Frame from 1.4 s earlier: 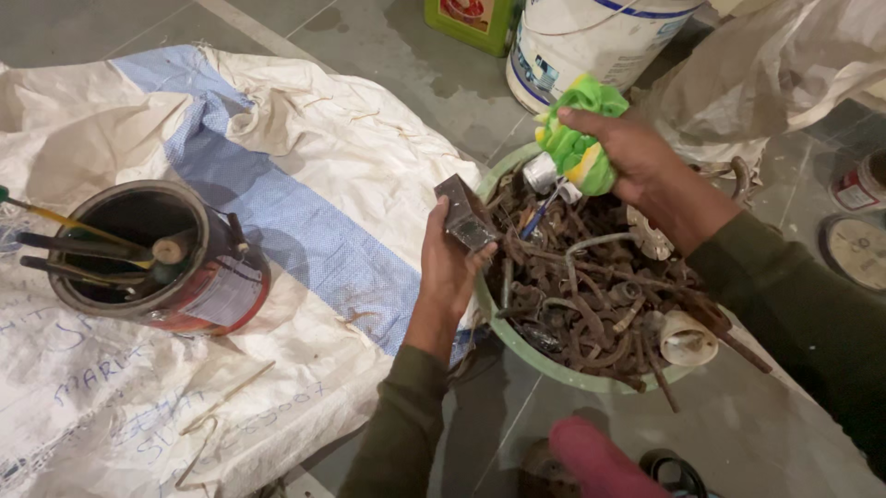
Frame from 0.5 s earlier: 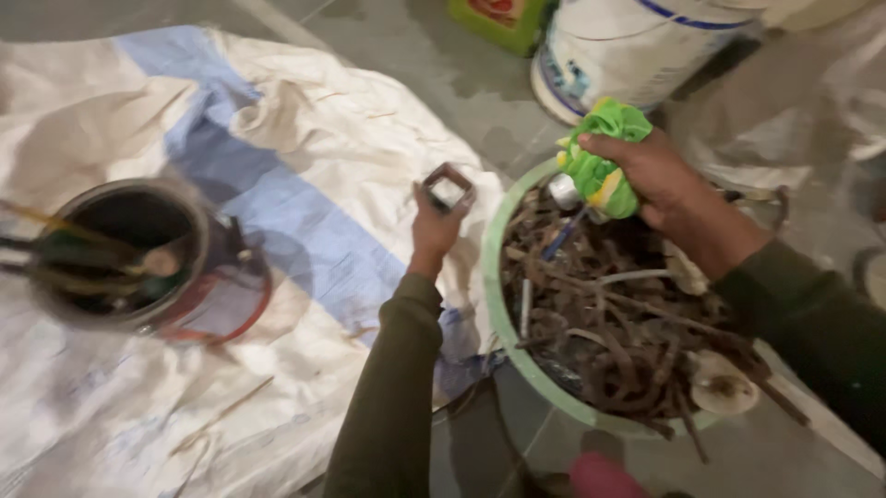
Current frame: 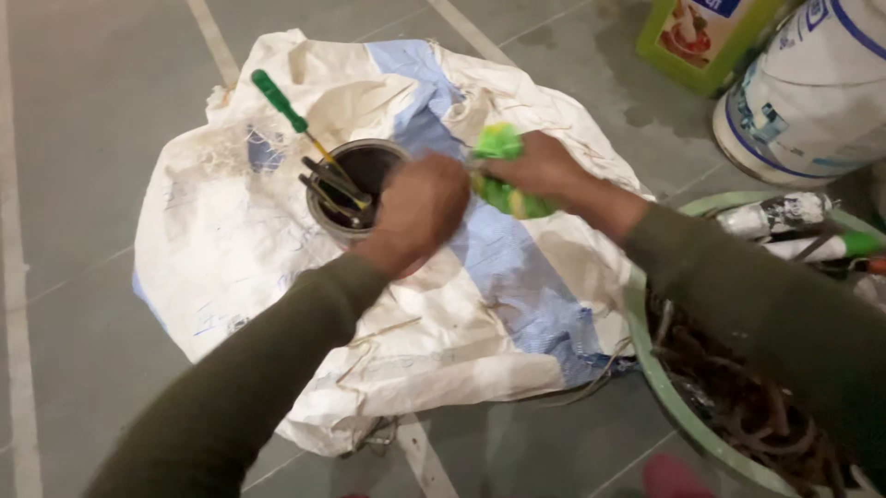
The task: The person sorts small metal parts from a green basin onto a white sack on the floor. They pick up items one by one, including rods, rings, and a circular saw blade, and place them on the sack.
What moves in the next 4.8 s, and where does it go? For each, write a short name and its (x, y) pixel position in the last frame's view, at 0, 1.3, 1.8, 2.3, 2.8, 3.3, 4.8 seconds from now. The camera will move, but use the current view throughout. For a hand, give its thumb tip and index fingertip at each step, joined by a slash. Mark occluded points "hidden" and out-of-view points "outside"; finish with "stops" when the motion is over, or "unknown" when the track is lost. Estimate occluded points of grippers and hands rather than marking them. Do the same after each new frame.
green and yellow cloth: (504, 172) (350, 199) (412, 194) (654, 184) (753, 203) (767, 199) (838, 204)
red paint can holding tools: (363, 196) (269, 192) (256, 180) (363, 205) stops
green basin of scrap metal: (775, 346) (775, 346) (775, 346) (775, 346) (769, 304) (778, 313) (850, 279)
left hand: (452, 194)/(451, 190) (241, 205)/(228, 205) (313, 236)/(282, 240) (606, 241)/(597, 242) (625, 264)/(604, 263) (659, 217)/(648, 214) (672, 259)/(661, 258)
right hand: (480, 167)/(495, 173) (332, 201)/(346, 195) (392, 190)/(412, 186) (634, 185)/(652, 182) (736, 195)/(752, 198) (748, 187)/(750, 182) (808, 197)/(805, 195)

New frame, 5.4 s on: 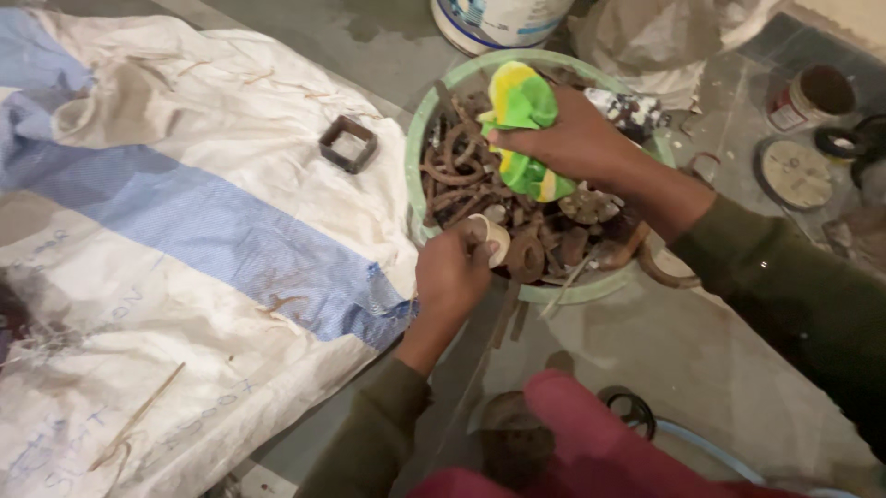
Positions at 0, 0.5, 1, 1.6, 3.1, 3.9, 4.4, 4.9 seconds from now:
green and yellow cloth: (525, 131) (504, 132) (484, 140) (453, 116) (559, 153) (464, 201) (176, 155) (198, 279)
cream plastic pipe fitting: (489, 241) (425, 179) (409, 180) (374, 167) (364, 190) stops
dark bent metal rod: hidden hidden hidden hidden (505, 169) (335, 143) (156, 212) (121, 315)
left hand: (493, 243)/(481, 237) (397, 184)/(406, 191) (382, 196)/(384, 193) (391, 201)/(353, 156) (503, 153)/(495, 152) (250, 89)/(259, 66) (75, 177)/(111, 154) outside
right hand: (492, 138)/(496, 127) (470, 138)/(476, 120) (457, 154)/(464, 143) (427, 125)/(433, 116) (533, 159)/(559, 158) (430, 221)/(443, 199) (161, 208)/(184, 186) (192, 308)/(204, 302)

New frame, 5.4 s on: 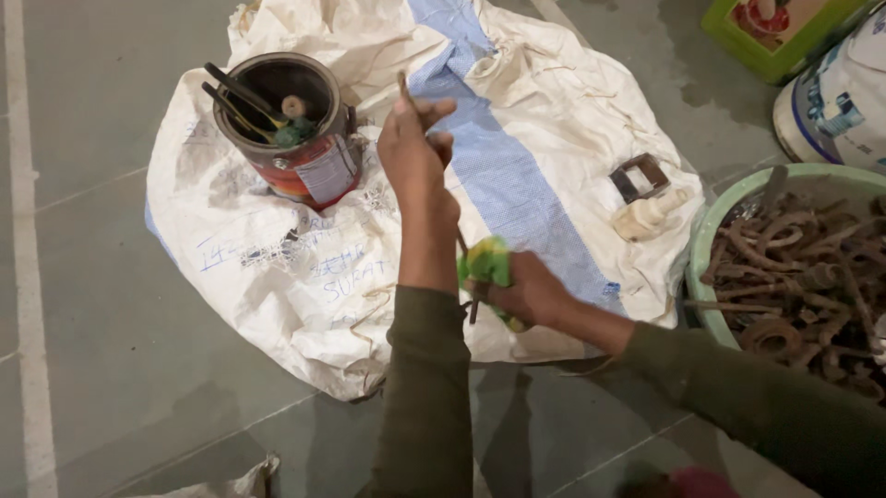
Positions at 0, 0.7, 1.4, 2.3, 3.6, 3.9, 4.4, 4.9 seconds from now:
green and yellow cloth: (490, 277) (444, 316) (624, 222) (815, 249) outside outside outside (722, 192)
dark bent metal rod: (443, 201) (399, 266) (407, 275) stops
hooked metal rod: hidden hidden hidden outside outside outside (860, 151) (755, 136)
left hand: (396, 104)/(425, 109) (397, 257)/(390, 246) (581, 198)/(601, 178) (783, 199)/(769, 222) (756, 235)/(763, 238) (784, 230)/(759, 196) (769, 222)/(767, 231) (690, 223)/(709, 234)
right hand: (472, 287)/(483, 288) (428, 326)/(445, 321) (626, 194)/(608, 205) (808, 211)/(778, 211) outside outside outside (709, 219)/(726, 178)

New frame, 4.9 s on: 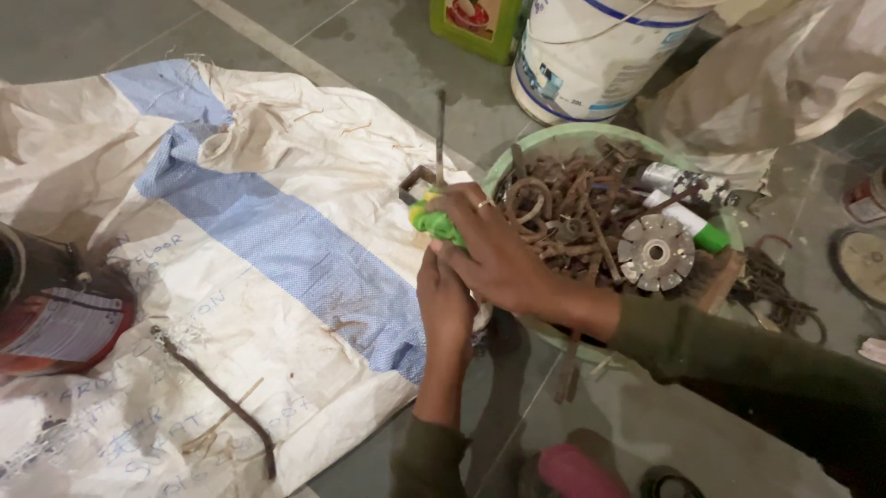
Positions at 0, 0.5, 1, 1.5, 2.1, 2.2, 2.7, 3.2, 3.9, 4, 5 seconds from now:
green and yellow cloth: (436, 219) (481, 165) (473, 164) (485, 161) (475, 184) (450, 234) (437, 239) (427, 243) (433, 191) (394, 217) (332, 293)
hooked metal rod: (440, 159) (480, 195) (472, 197) (473, 202) (458, 196) (437, 180) (425, 196) (416, 199) (296, 248) (250, 287) (177, 387)
left hand: (440, 247)/(464, 246) (473, 261)/(488, 278) (459, 259)/(478, 280) (465, 264)/(472, 285) (452, 255)/(464, 276) (448, 255)/(455, 264) (436, 261)/(428, 258) (425, 266)/(420, 267) (362, 289)/(374, 297) (324, 314)/(340, 317) (262, 370)/(223, 388)
right hand: (438, 247)/(432, 206) (482, 179)/(468, 158) (479, 187)/(458, 165) (500, 187)/(472, 163) (486, 207)/(460, 181) (476, 252)/(443, 230) (466, 260)/(428, 239) (453, 259)/(416, 246) (441, 209)/(422, 176) (407, 238)/(382, 209) (344, 307)/(318, 290)

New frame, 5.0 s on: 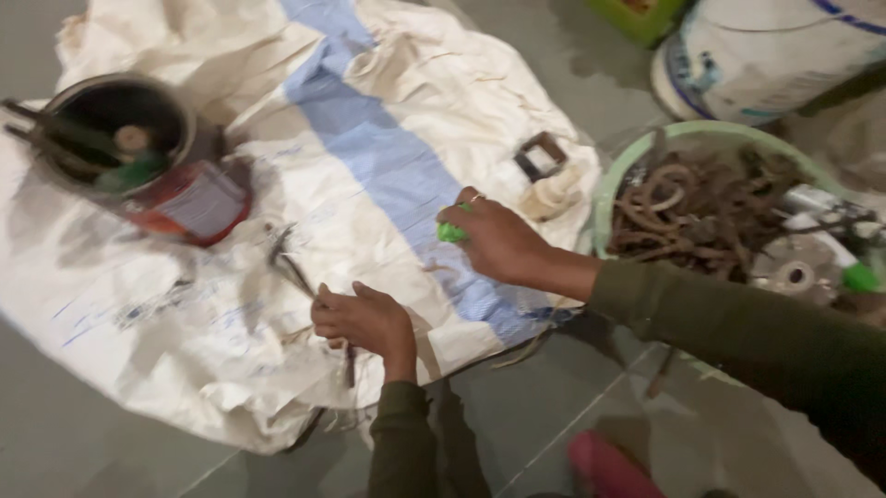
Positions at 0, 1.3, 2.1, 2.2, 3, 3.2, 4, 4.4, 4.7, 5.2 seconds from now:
green and yellow cloth: (451, 227) (711, 182) (795, 199) (786, 200) (801, 202) (814, 202) (856, 249) (798, 219) (749, 270) (833, 200)
flat rusty metal strip: hidden hidden hidden hidden hidden hidden (810, 223) (760, 186) (776, 177) (804, 162)
left hand: (359, 285)/(324, 290) (650, 225)/(647, 201) (691, 245)/(701, 221) (704, 260)/(712, 232) (717, 313)/(725, 307) (721, 310)/(727, 303) (737, 297)/(730, 287) (684, 248)/(683, 242) (663, 234)/(656, 228) (655, 229)/(646, 228)
right hand: (460, 243)/(439, 220) (711, 183)/(706, 163) (796, 165)/(787, 179) (785, 173)/(775, 191) (794, 182)/(820, 194) (807, 186)/(819, 193) (833, 233)/(854, 221) (768, 208)/(778, 203) (712, 268)/(758, 258) (831, 157)/(808, 174)

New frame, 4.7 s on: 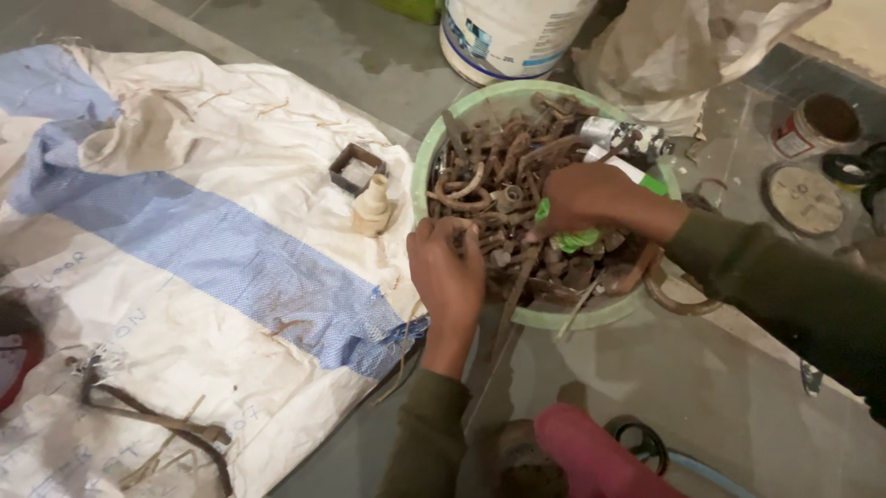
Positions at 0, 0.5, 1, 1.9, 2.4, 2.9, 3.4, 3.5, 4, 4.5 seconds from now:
green and yellow cloth: (568, 230) (604, 146) (495, 255) (441, 127) (410, 197) (392, 222) (398, 220) (395, 225) (386, 238) (408, 158)
flat rusty metal strip: (555, 139) (570, 119) (426, 161) (426, 198) (414, 171) (411, 181) (397, 182) (404, 180) (391, 182) (398, 213)
left hand: (472, 232)/(464, 228) (463, 229)/(457, 230) (455, 209)/(455, 198) (423, 235)/(418, 222) (405, 240)/(423, 243) (397, 243)/(417, 249) (391, 244)/(409, 233) (395, 246)/(411, 236) (395, 246)/(413, 252) (389, 248)/(409, 243)
right hand: (536, 240)/(573, 214) (585, 110)/(579, 128) (468, 252)/(468, 241) (443, 136)/(432, 112) (419, 221)/(397, 195) (424, 247)/(391, 226) (429, 238)/(394, 223) (427, 243)/(388, 231) (425, 252)/(384, 239) (432, 198)/(404, 160)

